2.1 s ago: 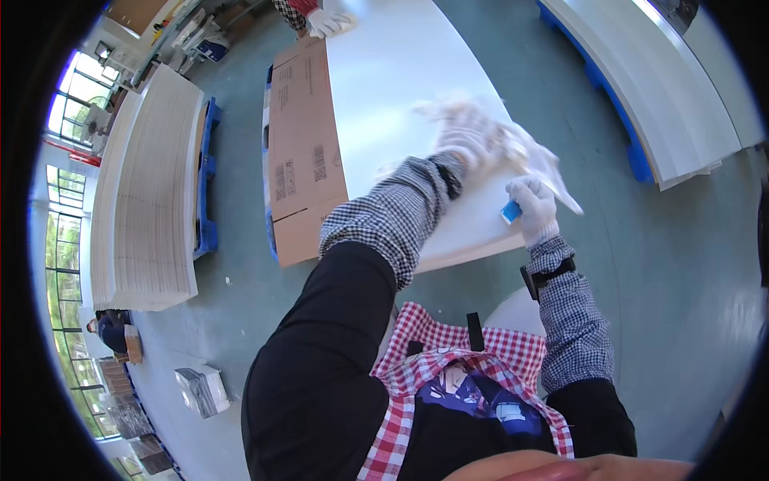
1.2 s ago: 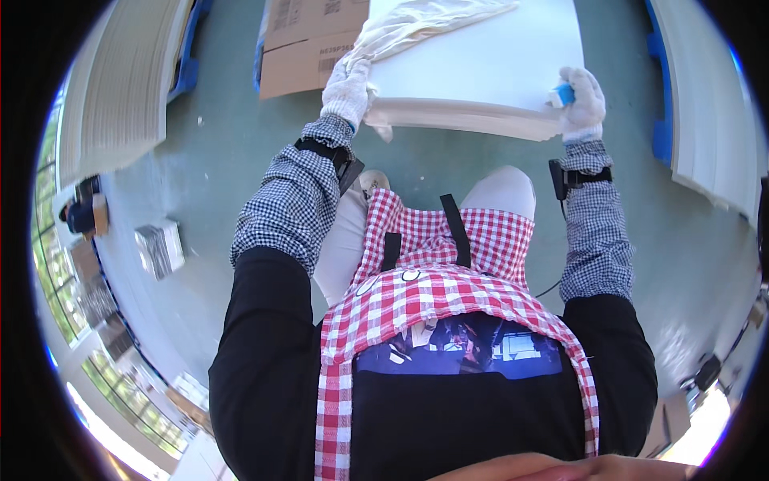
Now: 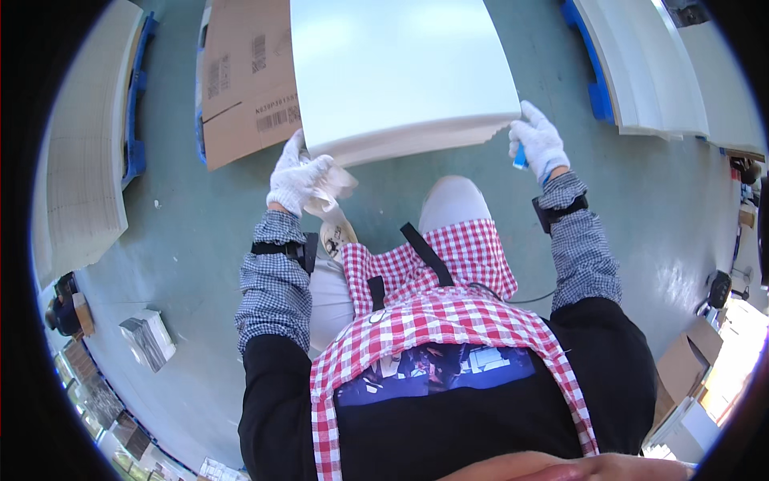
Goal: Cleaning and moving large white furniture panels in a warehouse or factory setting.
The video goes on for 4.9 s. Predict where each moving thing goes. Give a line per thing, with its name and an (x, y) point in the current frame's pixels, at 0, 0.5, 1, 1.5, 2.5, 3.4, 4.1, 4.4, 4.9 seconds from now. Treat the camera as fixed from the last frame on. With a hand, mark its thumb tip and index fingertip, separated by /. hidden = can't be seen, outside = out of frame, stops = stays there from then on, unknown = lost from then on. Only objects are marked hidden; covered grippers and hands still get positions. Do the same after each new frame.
white wiping cloth: (333, 188) (332, 191) (332, 192) (329, 192) (326, 193) (326, 189) (327, 180) (323, 178) (302, 186)
small blue and white eraser: (519, 155) (503, 166) (482, 160) (477, 150) (475, 149) (476, 154) (477, 156) (470, 154) (462, 168)
long white furniture panel: (399, 54) (399, 54) (399, 54) (399, 54) (399, 54) outside outside outside (328, 6)
left hand: (327, 160)/(309, 131) (314, 145)/(308, 143) (312, 141)/(306, 140) (310, 141)/(303, 139) (309, 141)/(301, 139) (298, 141)/(298, 136) (293, 141)/(299, 135) (286, 136)/(298, 133) (253, 151)/(263, 149)
right hand: (521, 127)/(522, 111) (497, 128)/(497, 116) (480, 118)/(505, 107) (488, 114)/(494, 110) (490, 110)/(500, 108) (482, 113)/(493, 107) (479, 114)/(487, 110) (469, 113)/(478, 111) (440, 124)/(453, 129)

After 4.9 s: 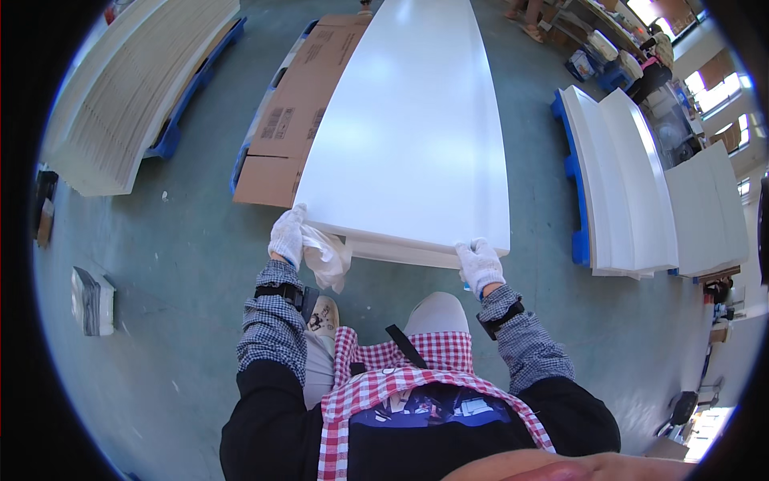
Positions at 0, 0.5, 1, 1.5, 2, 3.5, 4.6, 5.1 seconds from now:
white wiping cloth: (327, 256) (335, 264) (336, 267) (333, 261) (332, 261) (341, 266) hidden (337, 262)
small blue and white eraser: (465, 284) (474, 286) (474, 287) (473, 286) (475, 287) (482, 198) stops
left hand: (299, 207)/(304, 209) (302, 212)/(308, 214) (303, 210)/(309, 211) (301, 210)/(308, 212) (302, 211)/(307, 213) (324, 214)/(326, 221) unknown
right hand: (459, 245)/(466, 252) (464, 249)/(472, 257) (463, 249)/(472, 258) (462, 248)/(472, 255) (465, 249)/(473, 254) (490, 184)/(476, 185) stops

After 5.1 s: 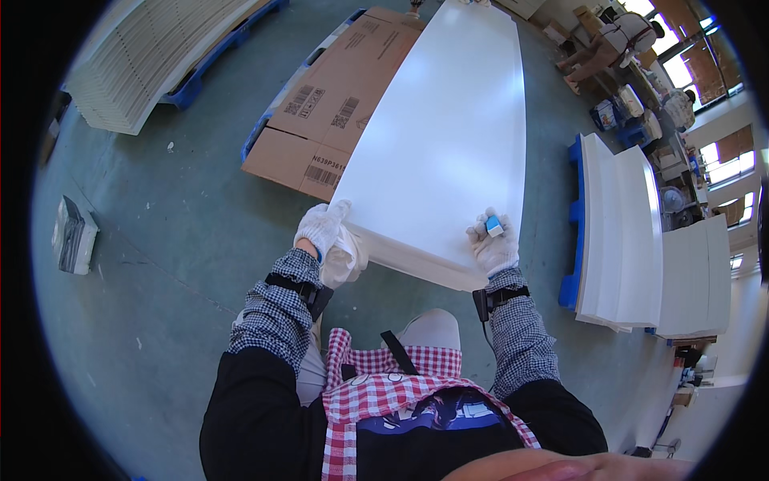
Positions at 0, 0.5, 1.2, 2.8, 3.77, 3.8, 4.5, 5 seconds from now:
long white furniture panel: (447, 127) (447, 128) (449, 128) (451, 131) (456, 141) stops

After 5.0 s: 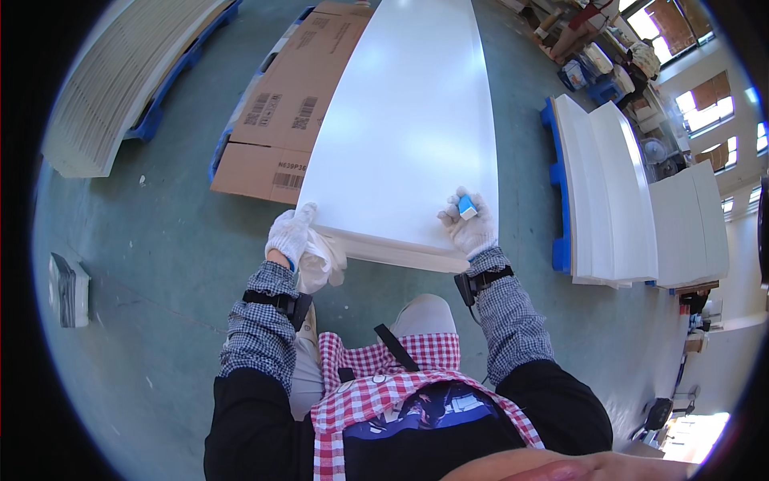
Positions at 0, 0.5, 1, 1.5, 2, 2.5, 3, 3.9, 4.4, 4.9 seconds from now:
white wiping cloth: (321, 260) (321, 259) (319, 260) (316, 261) (313, 257) (311, 254) (309, 256) (316, 248) (378, 269) (425, 269)
small blue and white eraser: (466, 207) (468, 207) (461, 203) (457, 201) (455, 202) (454, 201) (448, 200) (459, 221) hidden hidden
long white furniture panel: (412, 118) (409, 115) (400, 107) (412, 95) (413, 97) (411, 95) (412, 94) (408, 121) (444, 131) (470, 125)
left hand: (310, 205)/(307, 217) (312, 205)/(307, 219) (304, 229)/(307, 208) (303, 201)/(298, 213) (296, 198)/(297, 211) (293, 196)/(295, 209) (286, 198)/(289, 211) (305, 184)/(306, 191) (410, 203)/(385, 204) (472, 215)/(441, 196)
right hand: (475, 192)/(460, 191) (477, 192)/(462, 191) (471, 192)/(457, 188) (471, 189)/(457, 186) (468, 189)/(455, 185) (467, 188)/(453, 184) (461, 188)/(448, 184) (460, 191)/(451, 187) (415, 231)/(443, 203) (448, 220)/(480, 197)

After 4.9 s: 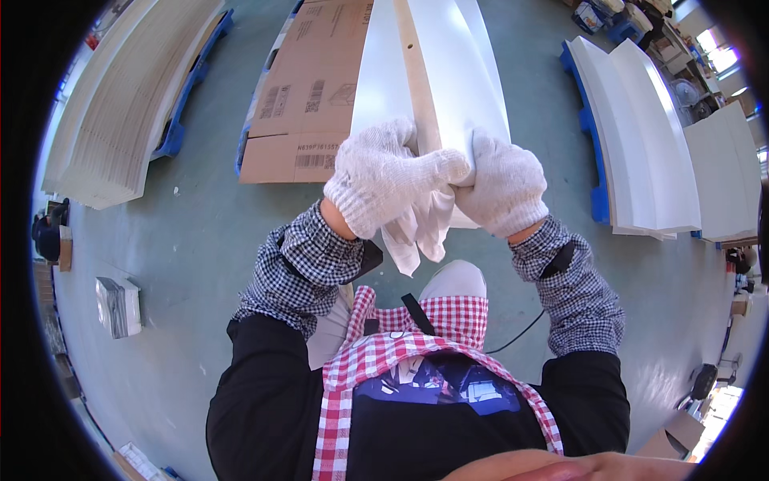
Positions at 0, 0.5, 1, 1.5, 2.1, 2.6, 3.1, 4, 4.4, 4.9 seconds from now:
white wiping cloth: (417, 228) (407, 249) (399, 256) (364, 255) (357, 256) (324, 247) (342, 237) (322, 254) stops
small blue and white eraser: hidden hidden hidden hidden (512, 244) (522, 243) (511, 247) (489, 252) (486, 255) (483, 254)
long white furniture panel: (445, 78) (430, 34) (432, 46) (418, 60) (416, 75) (415, 77) (409, 78) (404, 82) stops
left hand: (454, 168)/(427, 153) (451, 180)/(427, 171) (414, 193)/(401, 191) (353, 197)/(355, 200) (341, 210)/(346, 211) (334, 177)/(327, 187) (346, 161)/(337, 177) (326, 184)/(314, 183) (316, 167)/(306, 182) (315, 168)/(301, 179)
right hand: (445, 177)/(477, 150) (436, 195)/(476, 164) (411, 205)/(447, 174) (424, 208)/(428, 184) (521, 206)/(506, 221) (513, 200)/(516, 214) (488, 204)/(502, 208) (470, 204)/(472, 225) (468, 207)/(476, 232) (464, 207)/(472, 234)

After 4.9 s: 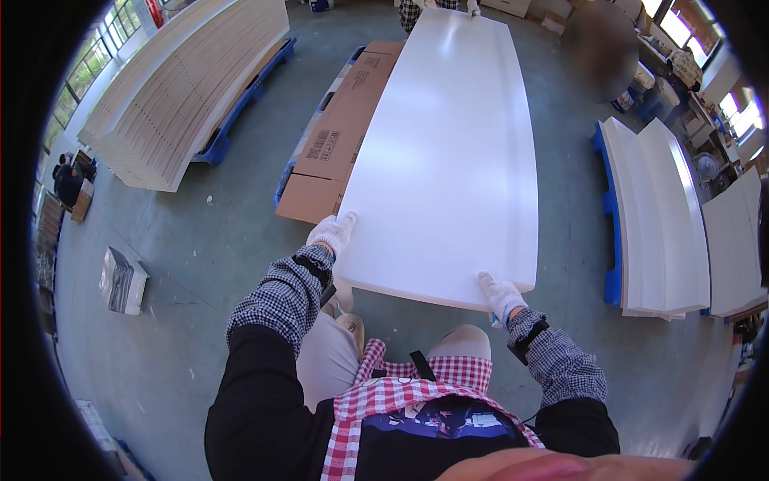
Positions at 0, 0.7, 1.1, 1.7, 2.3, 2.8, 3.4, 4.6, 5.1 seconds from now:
white wiping cloth: (341, 293) (341, 293) (340, 292) (340, 292) (340, 292) (343, 298) hidden outside hidden
small blue and white eraser: (494, 317) (492, 318) (491, 318) (492, 318) (493, 318) (495, 319) (532, 388) hidden hidden
long white furniture panel: (443, 148) (441, 149) (440, 149) (440, 148) (441, 149) (430, 148) (413, 72) (391, 23) (280, 104)
left hand: (353, 214)/(336, 221) (350, 213)/(335, 223) (350, 213)/(335, 222) (347, 212)/(335, 223) (353, 214)/(336, 222) (353, 218)/(346, 231) (277, 222)/(284, 250) (153, 325)/(192, 359) (194, 377)/(239, 387)
right hand: (483, 272)/(487, 299) (480, 272)/(486, 298) (480, 271)/(486, 298) (480, 271)/(486, 296) (482, 272)/(485, 298) (482, 278)/(481, 296) (508, 325)/(510, 346) (644, 436)/(604, 443) (660, 364)/(633, 385)

